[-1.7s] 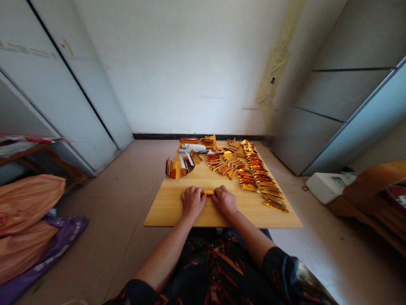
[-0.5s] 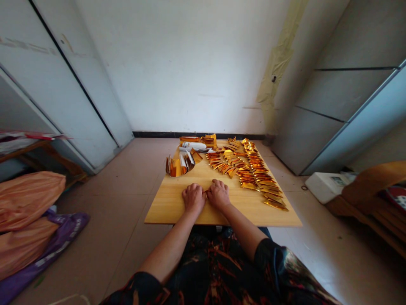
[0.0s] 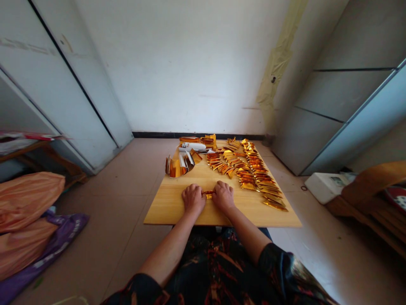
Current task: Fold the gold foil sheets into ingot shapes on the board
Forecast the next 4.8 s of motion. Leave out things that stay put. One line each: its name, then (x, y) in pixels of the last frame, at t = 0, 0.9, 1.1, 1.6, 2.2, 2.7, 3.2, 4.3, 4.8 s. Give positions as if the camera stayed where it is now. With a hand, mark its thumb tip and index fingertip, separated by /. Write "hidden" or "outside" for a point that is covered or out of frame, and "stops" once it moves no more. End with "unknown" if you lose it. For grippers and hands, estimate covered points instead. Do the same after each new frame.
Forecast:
folded gold foil ingot: (209, 194) (209, 193) (209, 192) (208, 193) (208, 192) (215, 192) (280, 204) (281, 206) (275, 206)
left hand: (203, 194)/(203, 194) (202, 197)/(203, 191) (200, 198)/(201, 191) (200, 198)/(200, 194) (201, 197)/(201, 194) (208, 196)/(208, 188) (212, 198)/(213, 189) (212, 198)/(213, 190) (189, 185)/(191, 182)
right hand: (215, 193)/(213, 192) (216, 196)/(214, 191) (218, 196)/(216, 193) (217, 193)/(215, 193) (215, 192)/(213, 193) (222, 192)/(222, 194) (255, 193)/(254, 195) (255, 194)/(252, 192) (218, 193)/(213, 194)

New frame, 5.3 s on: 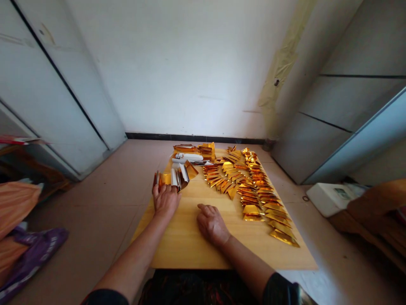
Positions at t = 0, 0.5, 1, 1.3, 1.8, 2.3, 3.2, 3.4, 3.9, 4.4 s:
gold foil sheet with white back: hidden hidden (169, 182) (166, 184) (199, 203) (207, 223) (208, 211) (204, 211) stops
left hand: (179, 192)/(177, 190) (175, 191)/(175, 196) (173, 191)/(169, 197) (164, 194)/(164, 196) (192, 192)/(187, 184) (196, 209)/(204, 199) (205, 219)/(212, 213) (198, 213)/(204, 208) (189, 208)/(200, 197) (196, 211)/(201, 213)
right hand: (199, 220)/(197, 221) (199, 222)/(196, 222) (197, 223)/(196, 224) (197, 223)/(195, 224) (221, 194)/(215, 186) (219, 218)/(212, 208) (216, 212)/(213, 215) (215, 203)/(214, 209) (215, 200)/(215, 204) (216, 201)/(215, 204)

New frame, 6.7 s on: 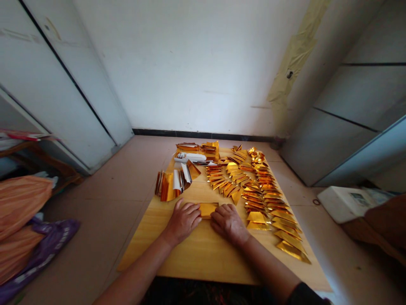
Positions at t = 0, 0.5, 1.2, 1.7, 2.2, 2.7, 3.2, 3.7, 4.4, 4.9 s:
left hand: (200, 217)/(202, 215) (199, 205)/(197, 210) (199, 204)/(198, 207) (203, 208)/(203, 213) (199, 219)/(204, 215) (192, 223)/(201, 216) (194, 210)/(193, 207) (194, 209)/(198, 203) (194, 210)/(196, 214) (195, 210)/(197, 214)
right hand: (212, 221)/(213, 220) (215, 206)/(215, 200) (216, 206)/(215, 208) (214, 207)/(214, 211) (204, 216)/(206, 218) (216, 217)/(215, 219) (212, 210)/(214, 212) (213, 210)/(215, 212) (215, 208)/(211, 204) (212, 211)/(212, 213)

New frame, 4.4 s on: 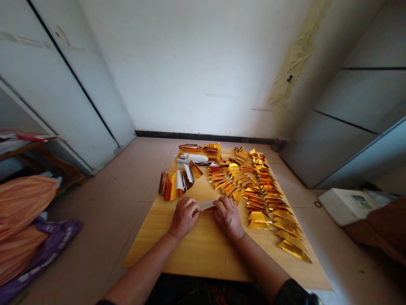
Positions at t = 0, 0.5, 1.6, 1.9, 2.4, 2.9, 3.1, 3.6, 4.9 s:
left hand: (196, 209)/(198, 213) (197, 209)/(199, 213) (199, 206)/(203, 207) (199, 206)/(202, 206) (200, 207)/(201, 209) (203, 213)/(204, 215) (203, 215)/(203, 216) (199, 218)/(204, 211) (199, 210)/(204, 212)
right hand: (217, 208)/(213, 204) (214, 210)/(214, 213) (217, 205)/(216, 206) (218, 205)/(217, 207) (218, 204)/(217, 205) (211, 207)/(212, 210) (206, 212)/(207, 216) (216, 214)/(216, 217) (223, 206)/(219, 192)

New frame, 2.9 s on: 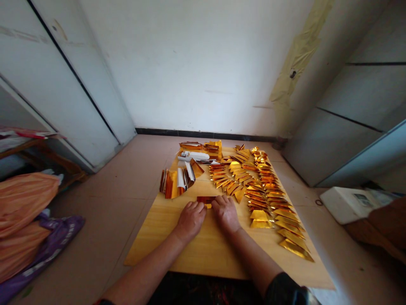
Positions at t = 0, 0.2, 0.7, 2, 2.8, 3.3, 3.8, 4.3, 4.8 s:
gold foil sheet with white back: (207, 202) (208, 202) (208, 202) (210, 200) (209, 205) (207, 205) (207, 208) stops
left hand: (204, 211)/(205, 213) (204, 213)/(204, 214) (200, 216)/(205, 209) (200, 208)/(205, 210) (197, 215)/(206, 213) (195, 216)/(205, 213) (194, 219)/(197, 222) (188, 222)/(193, 225) (203, 221)/(210, 215)
right hand: (212, 205)/(213, 208) (207, 210)/(208, 214) (218, 212)/(217, 215) (224, 204)/(220, 190) (217, 205)/(217, 205) (217, 210)/(214, 208) (212, 216)/(206, 211) (213, 221)/(208, 218) (213, 222)/(209, 220)

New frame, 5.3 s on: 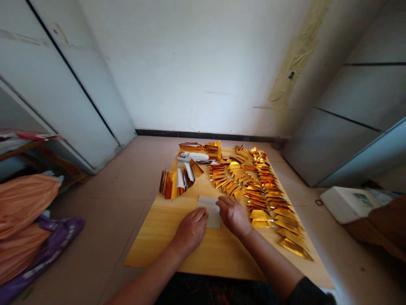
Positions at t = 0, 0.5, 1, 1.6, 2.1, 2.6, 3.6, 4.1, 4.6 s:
left hand: (202, 222)/(209, 216) (201, 226)/(209, 219) (201, 225)/(208, 218) (200, 225)/(206, 218) (202, 225)/(207, 216) (204, 227)/(209, 214) (206, 224)/(207, 225) (204, 224)/(207, 224) (202, 228)/(211, 222)
right hand: (221, 206)/(217, 209) (211, 206)/(211, 201) (207, 211)/(204, 209) (206, 214)/(203, 210) (217, 226)/(213, 216) (217, 232)/(214, 222) (215, 229)/(214, 221) (215, 218)/(216, 219) (214, 218)/(217, 219)

